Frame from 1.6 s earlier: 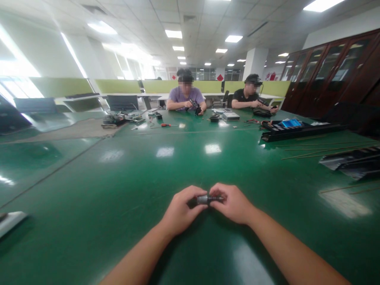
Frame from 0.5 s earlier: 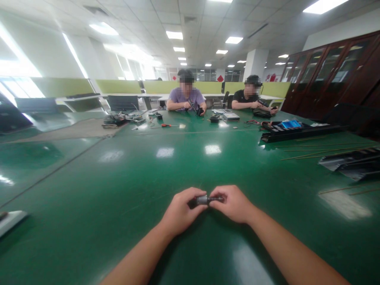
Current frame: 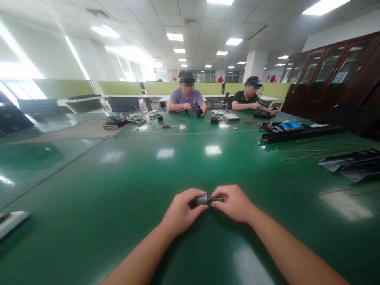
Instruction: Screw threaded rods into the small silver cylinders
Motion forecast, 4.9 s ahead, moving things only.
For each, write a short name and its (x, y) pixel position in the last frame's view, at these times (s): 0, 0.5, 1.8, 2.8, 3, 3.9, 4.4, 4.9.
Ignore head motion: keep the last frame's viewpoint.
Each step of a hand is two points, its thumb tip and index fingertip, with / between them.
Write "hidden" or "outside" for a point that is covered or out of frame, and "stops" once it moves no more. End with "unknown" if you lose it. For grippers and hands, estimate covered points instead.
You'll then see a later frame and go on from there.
silver cylinder with threaded rod: (202, 200) (202, 201) (201, 199) (199, 195) stops
left hand: (206, 206)/(208, 197) (205, 205)/(207, 197) (204, 205)/(205, 195) (202, 201)/(203, 191) stops
right hand: (214, 204)/(211, 202) (215, 205)/(213, 203) (215, 203)/(215, 201) (213, 198)/(213, 199) (214, 197)/(214, 198) (217, 197)/(216, 196) stops

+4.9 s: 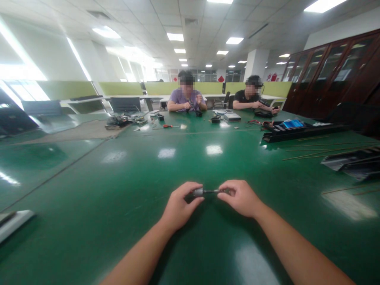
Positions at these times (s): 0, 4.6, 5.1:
right hand: (219, 195)/(219, 194) (217, 199)/(209, 194) (217, 198)/(209, 195)

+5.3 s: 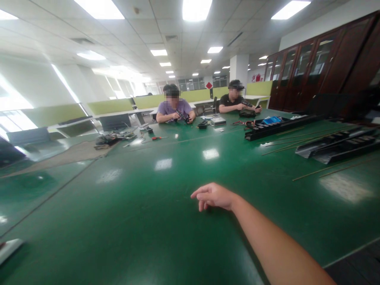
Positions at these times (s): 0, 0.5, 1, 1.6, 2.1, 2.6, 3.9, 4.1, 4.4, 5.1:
silver cylinder with threaded rod: hidden (179, 191) (192, 195) (192, 200) (193, 199) (193, 195) stops
right hand: (195, 198)/(191, 199) (201, 185)/(197, 189) (199, 201)/(195, 191) (193, 207)/(193, 193) (192, 205)/(197, 199) (192, 205)/(197, 196) (200, 197)/(196, 194) stops

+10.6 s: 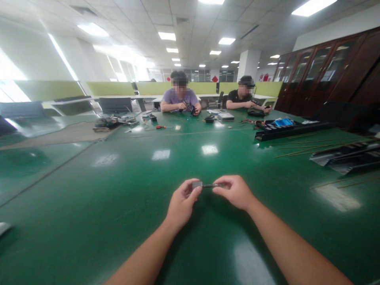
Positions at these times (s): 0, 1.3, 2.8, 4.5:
silver cylinder with threaded rod: (198, 185) (196, 185) (185, 182) hidden
left hand: (201, 187)/(201, 183) (199, 186)/(199, 181) (189, 183)/(180, 190) (157, 220)/(141, 188)
right hand: (214, 190)/(213, 187) (216, 188)/(215, 185) (215, 187)/(215, 186) (211, 205)/(205, 203)

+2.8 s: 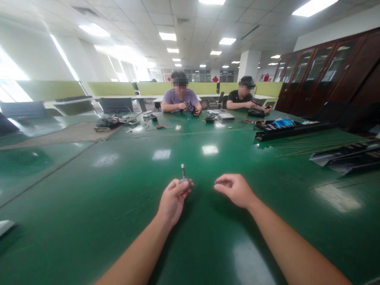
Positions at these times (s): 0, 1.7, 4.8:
left hand: (189, 183)/(180, 189) (157, 218)/(142, 187) (132, 198)/(124, 192)
right hand: (215, 187)/(214, 186) (211, 204)/(204, 203) (219, 177)/(215, 172)

